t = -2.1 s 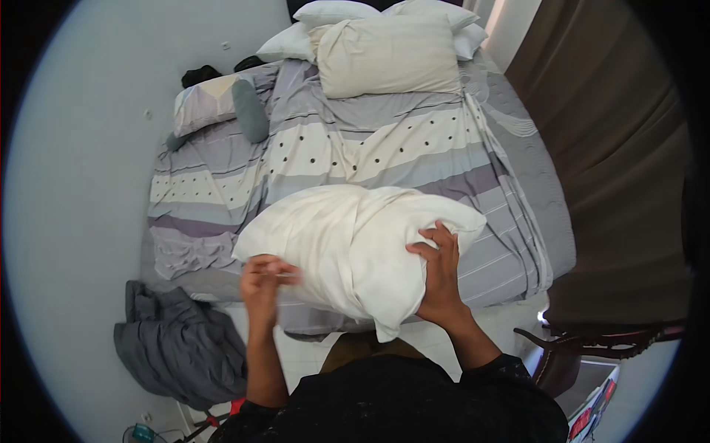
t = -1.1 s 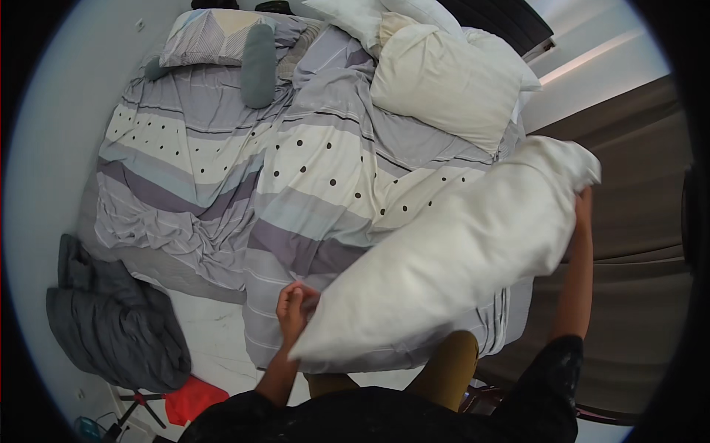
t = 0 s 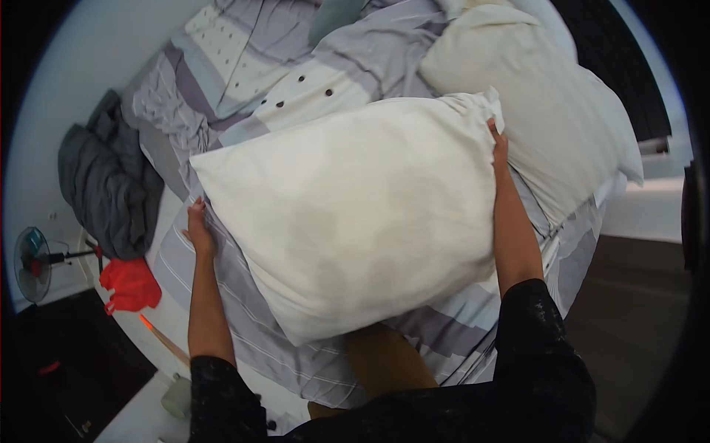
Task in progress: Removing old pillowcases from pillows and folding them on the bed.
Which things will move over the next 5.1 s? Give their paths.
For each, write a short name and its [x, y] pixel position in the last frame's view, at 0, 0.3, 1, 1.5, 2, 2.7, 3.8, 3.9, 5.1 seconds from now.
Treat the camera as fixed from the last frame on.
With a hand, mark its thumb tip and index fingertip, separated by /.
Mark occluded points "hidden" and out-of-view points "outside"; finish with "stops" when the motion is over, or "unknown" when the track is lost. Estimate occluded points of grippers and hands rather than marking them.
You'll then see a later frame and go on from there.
white pillow: [366, 210] [408, 270] [468, 403] [500, 401] [482, 334] [504, 418] [496, 368] [495, 370] outside
cream pillowcase: [349, 210] [365, 229] [395, 324] [418, 326] [395, 282] [342, 350] [358, 328] [354, 326] [375, 421]
left hand: [200, 204]/[202, 194] [149, 251]/[167, 226] outside/[166, 438] [127, 418]/[121, 404] outside [385, 433]/[373, 431] [451, 422]/[423, 417] [446, 422]/[416, 416] outside
right hand: [489, 119]/[482, 122] [572, 191]/[551, 171] [615, 238]/[611, 233] [649, 258]/[647, 241] [577, 288]/[579, 282] [623, 350]/[616, 341] [531, 374]/[495, 361] [529, 378]/[493, 364] [590, 415]/[593, 413]

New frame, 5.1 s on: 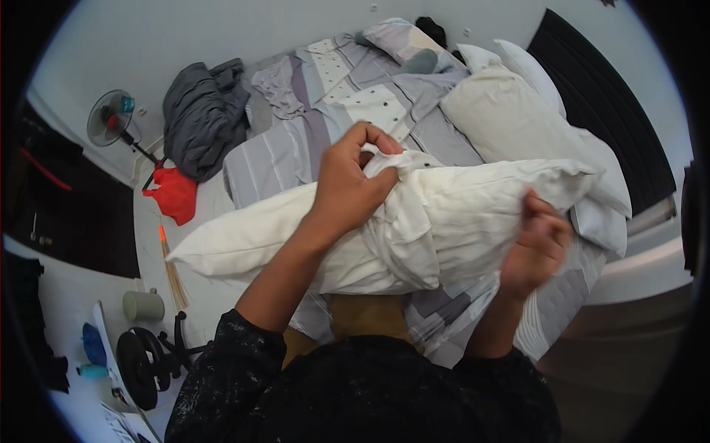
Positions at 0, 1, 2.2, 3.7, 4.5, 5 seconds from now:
white pillow: [455, 221] [468, 222] [480, 217] [485, 264] [508, 288] [499, 274]
cream pillowcase: [327, 238] [378, 209] [384, 194] [349, 211] [279, 254] [254, 107]
left hand: [390, 170]/[384, 151] [246, 167]/[247, 172] [313, 242]/[310, 241] [221, 140]/[220, 143] [164, 167]/[163, 170] [118, 11]/[118, 2]
right hand: [536, 230]/[534, 217] [499, 182]/[511, 184] [483, 248]/[490, 243] [494, 293]/[488, 273] [623, 307]/[630, 291] [555, 328]/[557, 325]

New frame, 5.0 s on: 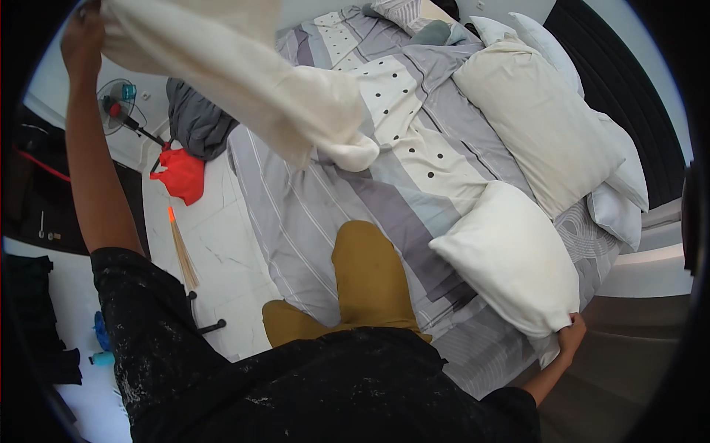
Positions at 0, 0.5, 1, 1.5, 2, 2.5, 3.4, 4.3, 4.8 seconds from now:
white pillow: [513, 260] [494, 266] [463, 269] [463, 269] [463, 269] [463, 269] [463, 269] [504, 245] [343, 125]
cream pillowcase: [250, 83] [316, 192] [314, 191] [325, 209] [279, 196] [192, 229] [279, 282] [347, 281] [345, 282]
right hand: [565, 321]/[567, 319] [535, 290]/[541, 297] [324, 250]/[326, 228] [403, 222]/[398, 218] [339, 225]/[332, 188] [236, 183]/[235, 182] [260, 308]/[240, 289] [552, 228]/[565, 243] [404, 99]/[423, 95]

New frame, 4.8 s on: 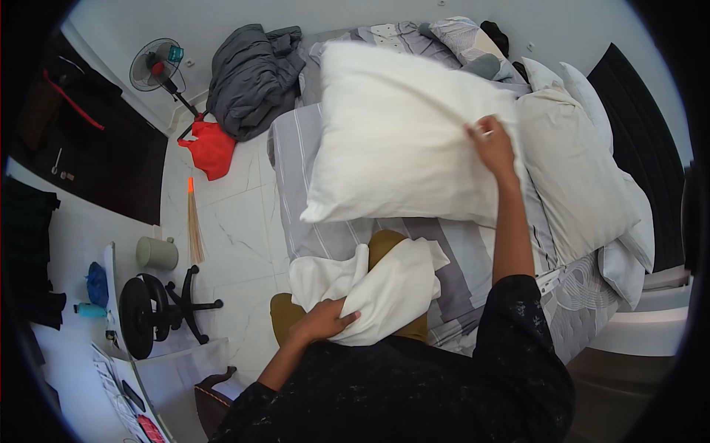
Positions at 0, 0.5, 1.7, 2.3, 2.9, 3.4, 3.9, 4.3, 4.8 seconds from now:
white pillow: [410, 138] [393, 151] [367, 138] [373, 54] [377, 78] stops
cream pillowcase: [375, 288] [371, 289] [371, 290] [384, 302] [417, 229] [387, 81] [385, 82] [462, 21] [417, 181]
left hand: [359, 315]/[358, 302] [353, 308]/[354, 296] [391, 244]/[386, 241] [385, 41]/[388, 30] [406, 184]/[412, 170] unknown
right hand: [466, 127]/[481, 128] [420, 192]/[411, 205] [421, 268]/[420, 255] [441, 306]/[431, 287] [528, 186]/[520, 171] [494, 83]/[510, 36] [485, 80]/[481, 69] unknown

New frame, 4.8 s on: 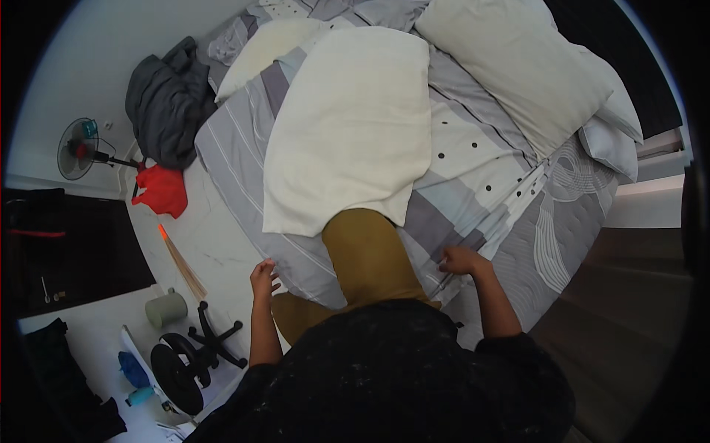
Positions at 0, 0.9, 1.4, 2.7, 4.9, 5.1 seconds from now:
cream pillowcase: [349, 131] [356, 114] [362, 92] [384, 194] outside outside
left hand: [271, 262]/[270, 260] [234, 185]/[230, 181] [172, 134]/[181, 119] [383, 152]/[378, 141] unknown
right hand: [439, 270]/[447, 260] [460, 152]/[462, 147] [554, 99]/[549, 91] [391, 139]/[403, 55] unknown

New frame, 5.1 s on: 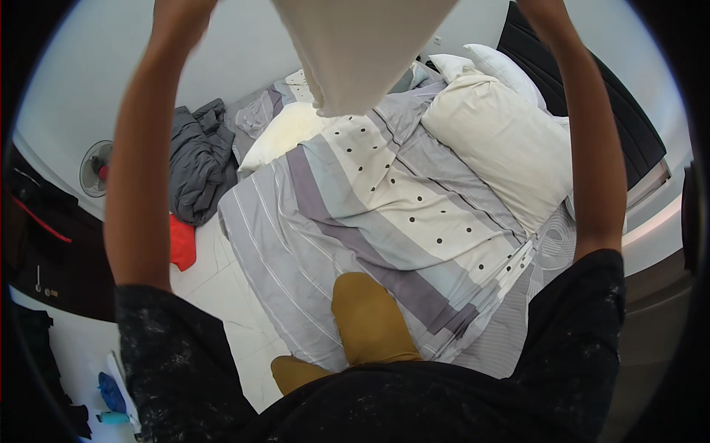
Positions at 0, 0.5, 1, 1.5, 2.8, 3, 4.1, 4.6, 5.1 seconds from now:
cream pillowcase: [357, 47] [363, 242] [363, 234] [354, 213] [358, 239] [356, 230] [352, 235] [362, 236] [540, 307]
left hand: outside [319, 333]/[324, 331] [303, 227]/[301, 226] [357, 255]/[353, 230] [318, 268]/[322, 267] [310, 222]/[306, 220] [336, 260]/[315, 244] [322, 294]/[311, 280] [314, 278]/[311, 269]
right hand: outside [442, 315]/[434, 306] [419, 211]/[420, 207] [379, 246]/[380, 224] [407, 252]/[406, 251] [385, 205]/[388, 207] [380, 231]/[397, 224] [386, 237]/[386, 222] [507, 323]/[510, 318]

